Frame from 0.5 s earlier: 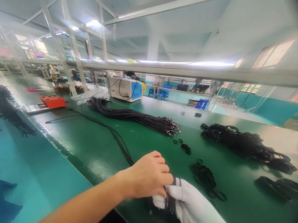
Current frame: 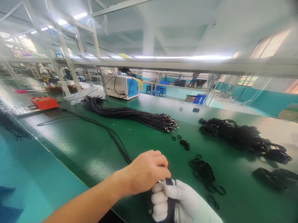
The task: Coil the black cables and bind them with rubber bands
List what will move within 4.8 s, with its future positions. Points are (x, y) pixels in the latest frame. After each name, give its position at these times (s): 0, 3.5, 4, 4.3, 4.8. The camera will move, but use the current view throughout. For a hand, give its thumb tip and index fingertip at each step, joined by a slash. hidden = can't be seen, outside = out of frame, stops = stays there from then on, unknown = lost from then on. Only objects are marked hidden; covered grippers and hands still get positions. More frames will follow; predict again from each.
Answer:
black cable: (171, 199) outside (161, 206) outside (164, 204)
left hand: (163, 172)/(165, 178) (157, 194)/(155, 197) (143, 220)/outside (154, 202)/(156, 202) outside
right hand: (167, 189)/(159, 191) outside (158, 194)/(148, 185) outside (162, 186)/(154, 174)

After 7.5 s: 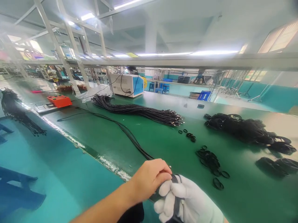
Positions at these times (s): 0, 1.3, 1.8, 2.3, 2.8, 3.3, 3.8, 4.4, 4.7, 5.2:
black cable: (176, 198) (173, 192) (177, 192) (175, 186) (182, 169) (182, 172) (191, 165) (236, 147) (233, 148) (203, 157)
black rubber band: hidden hidden hidden hidden hidden hidden hidden (203, 149) (202, 147) (196, 151)
left hand: (169, 175)/(172, 178) (165, 185)/(174, 183) (172, 184)/(182, 181) (168, 173)/(183, 175) (172, 160)/(178, 154) (176, 164)/(176, 163) (174, 159)/(175, 156) (197, 149)/(199, 151) (200, 148)/(198, 150) (187, 158)/(185, 161)

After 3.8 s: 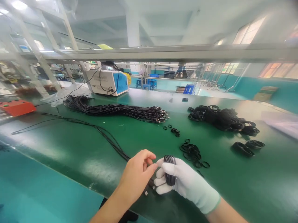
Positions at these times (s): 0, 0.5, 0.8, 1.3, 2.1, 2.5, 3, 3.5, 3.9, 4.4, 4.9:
black cable: (169, 170) (212, 141) (210, 143) (184, 156) (177, 162) (170, 164) (190, 160) (186, 159) (170, 155) (169, 156) (168, 159)
black rubber band: hidden (185, 146) (184, 144) (178, 150) (165, 162) (173, 176) (176, 161) (181, 159) hidden hidden hidden
left hand: (155, 163)/(156, 159) (179, 147)/(181, 149) (182, 146)/(180, 148) (167, 161)/(166, 163) (163, 181)/(168, 156) (171, 180)/(168, 168) (167, 165)/(168, 159) (170, 147)/(174, 142) (175, 148)/(172, 143) (171, 156)/(169, 158) (159, 152)/(170, 151)
right hand: (163, 166)/(161, 171) (211, 133)/(205, 133) (203, 135)/(200, 135) (181, 159)/(174, 156) (170, 171)/(164, 154) (165, 172)/(164, 148) (196, 177)/(180, 157) (187, 174)/(168, 151) (175, 156)/(165, 148) (169, 163)/(162, 154) (167, 172)/(160, 156)

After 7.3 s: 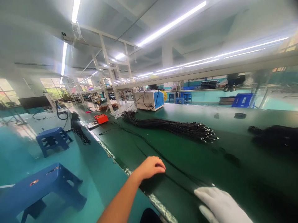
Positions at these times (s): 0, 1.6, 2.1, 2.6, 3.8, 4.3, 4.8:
black cable: (161, 172) (171, 129) (205, 175) (222, 174) (237, 203) (250, 207) (247, 212)
left hand: (162, 166)/(163, 165) (136, 131)/(137, 131) unknown

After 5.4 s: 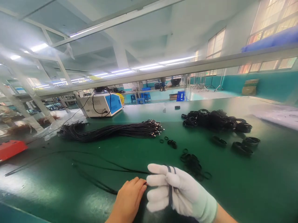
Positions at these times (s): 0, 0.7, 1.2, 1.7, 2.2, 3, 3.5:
black cable: (170, 191) (164, 202) (163, 197) (156, 216) (165, 185) (155, 214) (160, 220)
left hand: (144, 185)/(148, 192) (151, 181)/(156, 188) (153, 204)/(153, 211) (148, 196)/(155, 199) (151, 207)/(156, 216) (150, 192)/(151, 193) (153, 200)/(149, 202)
right hand: (172, 178)/(161, 174) (165, 198)/(159, 191) (153, 190)/(148, 185) (154, 214)/(147, 205) (162, 169)/(155, 164) (149, 215)/(148, 211) (156, 209)/(145, 222)

